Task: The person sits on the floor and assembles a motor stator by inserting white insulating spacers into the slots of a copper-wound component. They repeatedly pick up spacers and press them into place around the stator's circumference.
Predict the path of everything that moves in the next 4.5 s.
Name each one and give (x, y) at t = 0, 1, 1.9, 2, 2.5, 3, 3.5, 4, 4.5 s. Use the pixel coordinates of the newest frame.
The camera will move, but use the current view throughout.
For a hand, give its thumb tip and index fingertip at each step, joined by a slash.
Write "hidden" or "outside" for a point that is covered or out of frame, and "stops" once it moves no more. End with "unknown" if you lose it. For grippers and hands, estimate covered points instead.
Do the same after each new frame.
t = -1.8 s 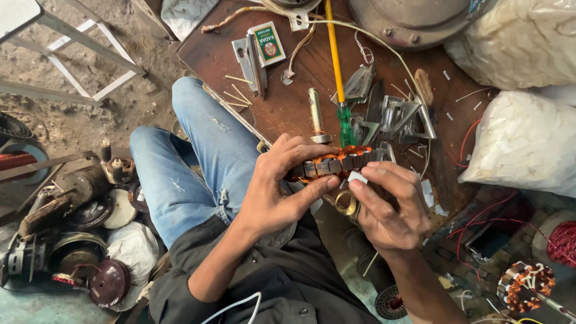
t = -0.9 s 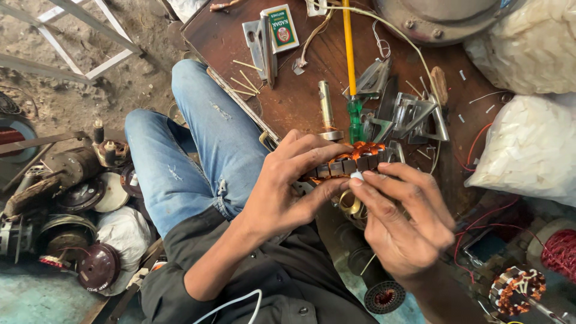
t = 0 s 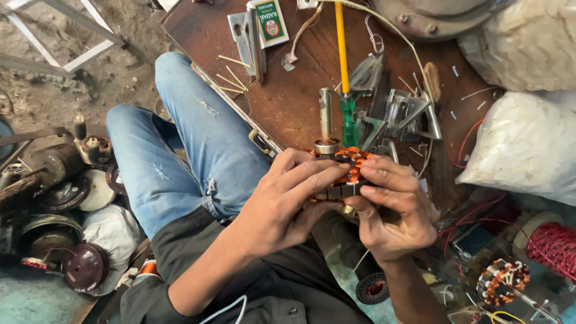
copper-wound stator with shaft: (331, 176) (337, 175) (352, 158) (347, 164) (352, 173) (352, 167) (341, 175) (338, 178) (349, 174)
white insulating spacer: (355, 188) (327, 180) hidden hidden hidden hidden hidden hidden hidden
white insulating spacer: hidden hidden hidden hidden hidden hidden hidden (423, 211) (447, 209)
left hand: (332, 212)/(344, 167) (334, 196)/(333, 161) (342, 227)/(336, 169) (336, 243)/(342, 184) (346, 199)/(357, 151) (350, 190)/(354, 152) (331, 201)/(339, 161) (330, 202)/(339, 162) (347, 200)/(353, 158)
right hand: (345, 197)/(368, 187) (361, 183)/(381, 178) (359, 204)/(374, 165) (347, 202)/(372, 166) (352, 184)/(380, 186) (361, 171)/(370, 180) (416, 203)/(421, 196) (420, 212)/(433, 204) (445, 204)/(456, 201)

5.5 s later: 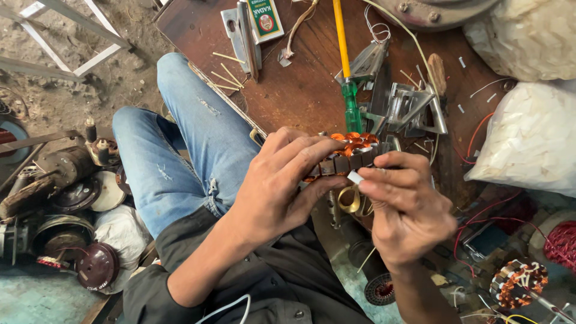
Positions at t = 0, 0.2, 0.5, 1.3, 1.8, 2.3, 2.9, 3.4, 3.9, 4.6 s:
copper-wound stator with shaft: (344, 158) (338, 156) (338, 152) (333, 161) (334, 161) (330, 166) (331, 165) (325, 162) (321, 165) (328, 162)
left hand: (339, 186)/(338, 138) (341, 186)/(339, 137) (339, 185)/(341, 133) (327, 208)/(347, 160) (335, 203)/(350, 155) (330, 197)/(341, 145) (332, 190)/(320, 151) (326, 185)/(320, 147) (327, 190)/(320, 151) (331, 187)/(319, 149)
right hand: (362, 177)/(363, 178) (370, 187)/(360, 179) (355, 170)/(351, 170) (350, 195)/(367, 178) (355, 191)/(373, 177) (356, 177)/(352, 184) (349, 171)/(350, 172) (427, 209)/(439, 200) (439, 205)/(441, 191) (443, 210)/(456, 200)

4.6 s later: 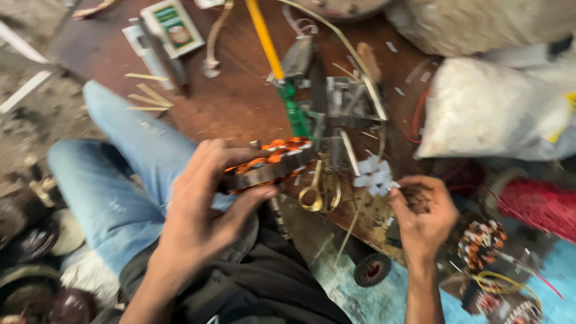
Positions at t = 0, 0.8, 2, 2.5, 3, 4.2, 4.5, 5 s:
copper-wound stator with shaft: (266, 168) (270, 157) (274, 154) (279, 160) (282, 162) (274, 162) (273, 164) (277, 173)
white insulating spacer: (394, 185) (301, 174) (300, 164) (303, 171) (307, 161) (303, 178) (303, 176) hidden
left hand: (275, 192)/(254, 156) (280, 188)/(259, 147) (284, 185)/(270, 138) (285, 191)/(274, 145) (289, 188)/(279, 143) (293, 201)/(287, 156) (292, 198)/(286, 156) (284, 199)/(270, 152)
right hand: (398, 190)/(408, 178) (305, 172)/(308, 175) (305, 164)/(292, 166) (315, 174)/(294, 175) (321, 169)/(306, 166) (304, 189)/(318, 170) (303, 187)/(318, 170) (306, 180)/(325, 160)

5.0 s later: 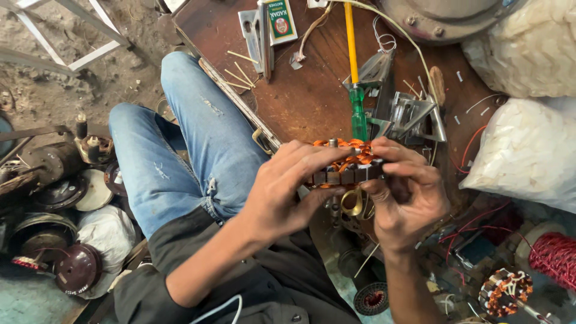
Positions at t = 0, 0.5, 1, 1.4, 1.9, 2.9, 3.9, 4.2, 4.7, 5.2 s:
copper-wound stator with shaft: (340, 167) (327, 161) (334, 176) (336, 159) (338, 166) (347, 166) (344, 166) (349, 166) (347, 170) (344, 173)
white insulating spacer: hidden hidden hidden hidden hidden (407, 197) (363, 185) (368, 187) stops
left hand: (339, 194)/(344, 145) (324, 214)/(327, 159) (329, 192)/(346, 162) (337, 186)/(333, 143) (339, 188)/(336, 149) (347, 194)/(354, 153) (343, 194)/(357, 153) (348, 197)/(363, 158) (342, 203)/(361, 161) (342, 210)/(361, 167)
right hand: (367, 179)/(386, 166) (341, 199)/(361, 167) (351, 203)/(381, 189) (353, 171)/(369, 172) (368, 189)/(368, 187) (404, 201)/(410, 204) (366, 192)/(361, 189) (370, 188)/(368, 186) (361, 202)/(394, 180) (362, 204)/(383, 189)

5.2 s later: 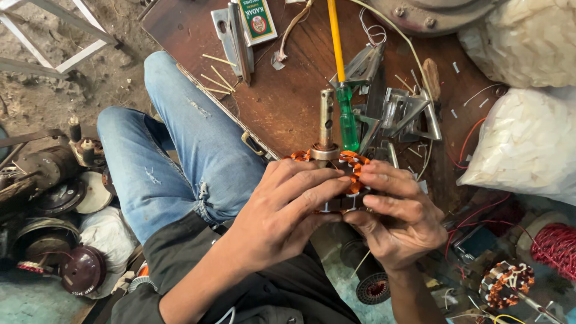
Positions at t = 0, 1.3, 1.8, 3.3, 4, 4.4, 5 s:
copper-wound stator with shaft: (328, 183) (336, 184) (322, 169) (322, 166) (321, 180) (328, 182) (340, 185)
white insulating spacer: (354, 200) (324, 190) (299, 169) (304, 164) (303, 183) (304, 187) (323, 191)
left hand: (327, 221)/(344, 179) (342, 214)/(340, 170) (319, 189)/(319, 153) (324, 187)/(324, 147) (325, 201)/(320, 170) (324, 205)/(321, 171) (342, 209)/(338, 173)
right hand: (349, 215)/(370, 198) (350, 194)/(377, 201) (380, 194)/(407, 168) (352, 198)/(365, 181) (378, 208)/(394, 206) (413, 222)/(427, 211) (415, 211)/(425, 203)

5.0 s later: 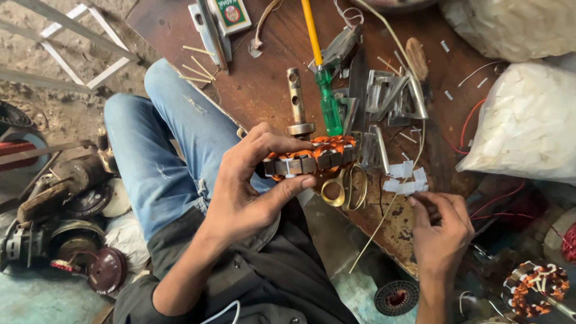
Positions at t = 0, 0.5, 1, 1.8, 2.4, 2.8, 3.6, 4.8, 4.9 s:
white insulating spacer: (290, 167) (280, 168) (281, 171) (287, 173) (288, 163) (287, 162) (298, 171) (309, 187) (309, 187)
white insulating spacer: hidden hidden (424, 182) (419, 176) (333, 171) (326, 172) (325, 171) (335, 178) (335, 180)
left hand: (311, 185)/(305, 147) (301, 184)/(294, 147) (305, 189)/(295, 149) (310, 189)/(299, 150) (309, 180)/(299, 141) (310, 181)/(300, 141) (309, 189)/(309, 142) (315, 202)/(307, 158) (316, 203)/(306, 167)
right hand: (414, 200)/(423, 191) (415, 204)/(426, 199) (429, 184)/(437, 177) (415, 179)/(428, 179) (335, 171)/(329, 176) (335, 172)/(325, 170) (344, 188)/(321, 171) (332, 190)/(356, 181) (332, 191)/(354, 182)

